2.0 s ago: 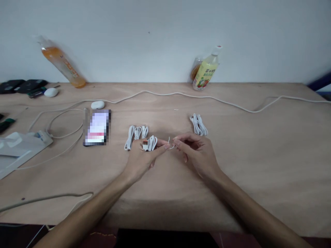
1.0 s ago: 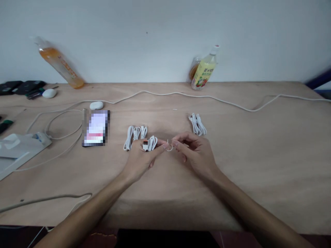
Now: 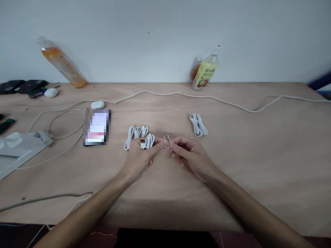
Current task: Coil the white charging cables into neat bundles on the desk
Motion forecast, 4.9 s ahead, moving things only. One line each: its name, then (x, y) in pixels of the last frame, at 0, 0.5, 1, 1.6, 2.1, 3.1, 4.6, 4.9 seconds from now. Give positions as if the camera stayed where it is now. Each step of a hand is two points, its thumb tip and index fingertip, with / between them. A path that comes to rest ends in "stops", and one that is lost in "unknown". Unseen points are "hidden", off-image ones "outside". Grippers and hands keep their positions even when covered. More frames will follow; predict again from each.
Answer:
coiled white USB cable: (148, 141) (149, 141) (148, 140) (149, 140) (150, 142) (155, 145) stops
white twist tie: (168, 144) (168, 144) (167, 144) (167, 144) (169, 146) (172, 152) (170, 149) (171, 148)
left hand: (168, 141)/(165, 144) (169, 141)/(165, 145) (169, 141)/(163, 144) (170, 141)/(164, 144) (171, 144)/(166, 147) (175, 148)/(169, 152) (172, 145)/(170, 150) (174, 146)/(171, 150)

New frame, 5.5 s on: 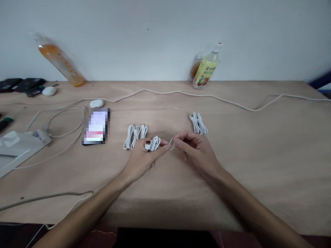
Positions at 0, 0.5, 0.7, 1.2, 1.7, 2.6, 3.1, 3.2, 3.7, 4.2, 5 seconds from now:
coiled white USB cable: (154, 144) (150, 140) (150, 141) (153, 143) (157, 152) (166, 149) stops
white twist tie: (171, 145) (168, 142) (168, 142) (176, 137) (176, 136) (177, 135) stops
left hand: (174, 145)/(170, 148) (169, 142)/(165, 145) (169, 142)/(165, 147) (169, 142)/(167, 146) (165, 133)/(175, 138) (168, 142)/(171, 130) (167, 141)/(167, 127) (167, 141)/(167, 132) (172, 144)/(168, 136) (173, 145)/(169, 142) (174, 149)/(167, 146)
right hand: (173, 140)/(172, 143) (168, 144)/(171, 150) (169, 143)/(172, 149) (178, 138)/(179, 144) (177, 135)/(179, 138) (168, 145)/(171, 151) (173, 137)/(174, 145) (173, 137)/(175, 144) (173, 139)/(175, 145) (170, 141)/(170, 144) (169, 142)/(166, 148)

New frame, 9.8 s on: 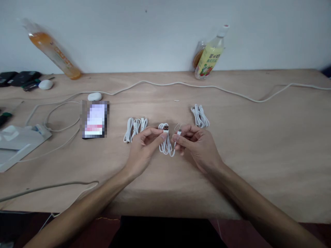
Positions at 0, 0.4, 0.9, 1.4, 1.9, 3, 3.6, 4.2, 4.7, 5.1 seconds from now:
right hand: (169, 136)/(177, 137) (171, 134)/(168, 132) (171, 134)/(170, 133) (170, 135)/(170, 132) (171, 135)/(167, 135) stops

